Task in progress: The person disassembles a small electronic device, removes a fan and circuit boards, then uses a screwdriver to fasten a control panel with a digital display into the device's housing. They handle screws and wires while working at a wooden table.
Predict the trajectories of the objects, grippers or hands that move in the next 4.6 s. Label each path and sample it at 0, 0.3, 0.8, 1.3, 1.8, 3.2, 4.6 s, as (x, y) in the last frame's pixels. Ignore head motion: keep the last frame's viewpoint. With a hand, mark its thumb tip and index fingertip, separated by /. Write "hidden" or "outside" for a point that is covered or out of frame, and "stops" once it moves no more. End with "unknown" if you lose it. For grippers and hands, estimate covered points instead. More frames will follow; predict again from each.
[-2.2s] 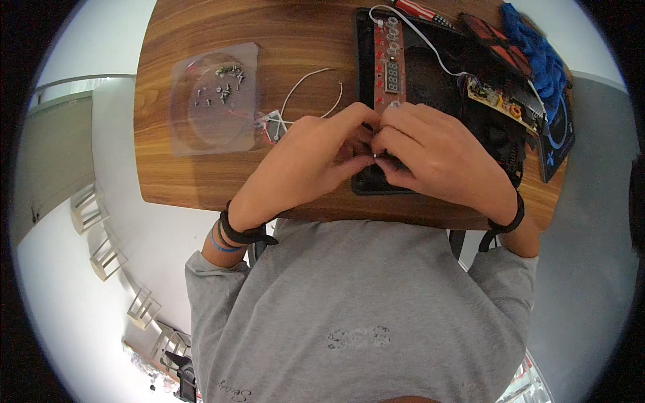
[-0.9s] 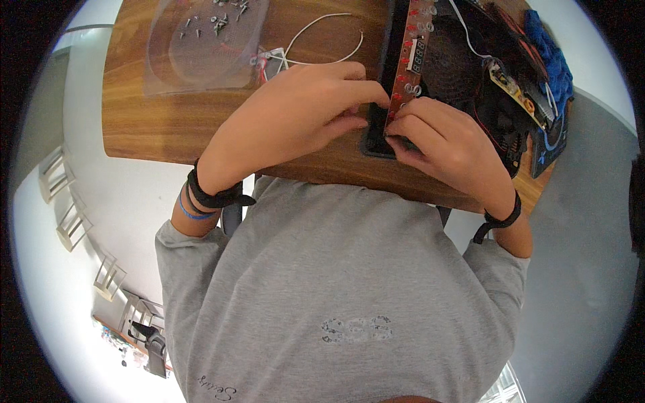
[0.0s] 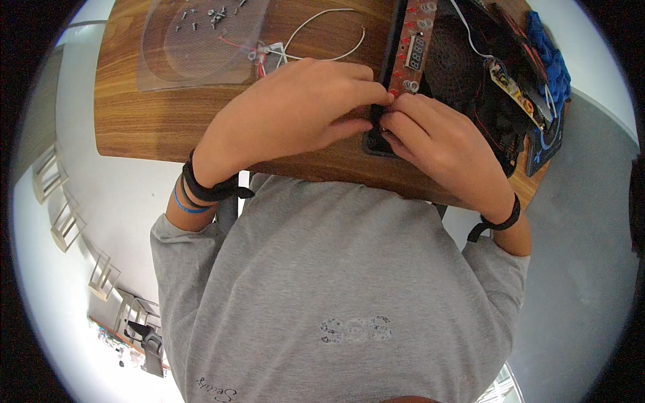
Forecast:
left hand: (359, 123)/(378, 99) (357, 122)/(374, 97) (357, 124)/(374, 96) (355, 124)/(373, 97) (355, 128)/(367, 101) (369, 112)/(408, 82) (378, 115)/(413, 87)
right hand: (400, 140)/(395, 125) (399, 140)/(395, 126) (387, 138)/(394, 124) (392, 140)/(391, 125) (392, 147)/(385, 135) (431, 101)/(437, 87) (438, 91)/(449, 82)

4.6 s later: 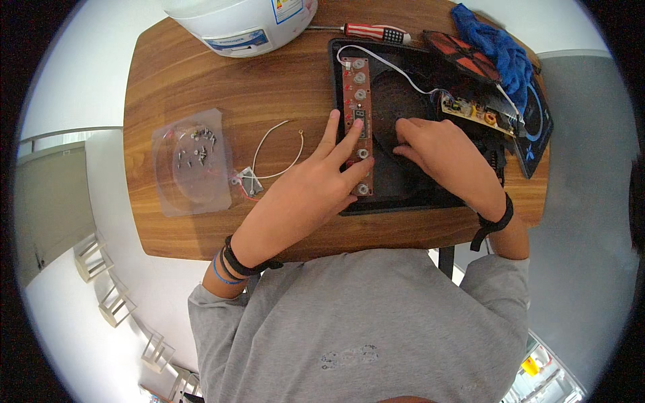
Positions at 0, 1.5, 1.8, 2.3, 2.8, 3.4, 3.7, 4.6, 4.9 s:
red control circuit board with digital display: (358, 126) (357, 128) (357, 122) (359, 116) (358, 115) (361, 114) (360, 113) (356, 123) (357, 122)
left hand: (347, 197)/(367, 161) (348, 201)/(355, 173) (347, 197)/(359, 160) (338, 183)/(362, 145) (333, 179)/(354, 155) (343, 167)/(355, 152) (342, 164)/(357, 138) (342, 174)/(348, 155) (343, 174)/(347, 152)
right hand: (397, 150)/(405, 135) (399, 152)/(406, 139) (400, 147)/(404, 135) (397, 138)/(408, 126) (394, 168)/(393, 154) (372, 192)/(363, 182) (371, 191)/(364, 179) stops

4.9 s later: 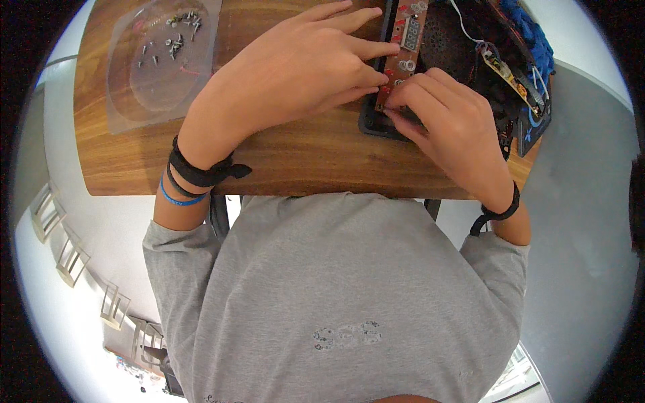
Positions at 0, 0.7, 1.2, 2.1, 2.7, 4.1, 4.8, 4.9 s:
stars-and-stripes screwdriver: outside outside outside outside outside (503, 133) (494, 130) (493, 129)
left hand: (374, 91)/(378, 69) (374, 88)/(378, 71) (359, 94)/(371, 73) (360, 109)/(358, 88) (367, 112)/(361, 95) (368, 113)/(375, 100) (364, 108)/(374, 95) (364, 107)/(374, 94)
right hand: (394, 115)/(401, 105) (403, 119)/(396, 108) (395, 118)/(399, 108) (395, 123)/(392, 111) outside (508, 162)/(509, 123) (498, 156)/(498, 119) (498, 154)/(498, 119)

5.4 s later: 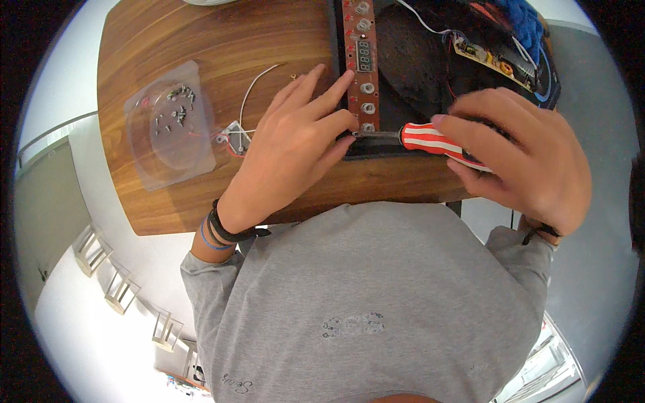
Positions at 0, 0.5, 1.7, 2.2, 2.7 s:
stars-and-stripes screwdriver: (430, 139) (396, 152) (375, 156) (370, 152) (376, 147)
right hand: (465, 158)/(441, 120) (470, 180)/(439, 150) (437, 174)/(410, 122) (437, 184)/(421, 134) (457, 187)/(435, 147)

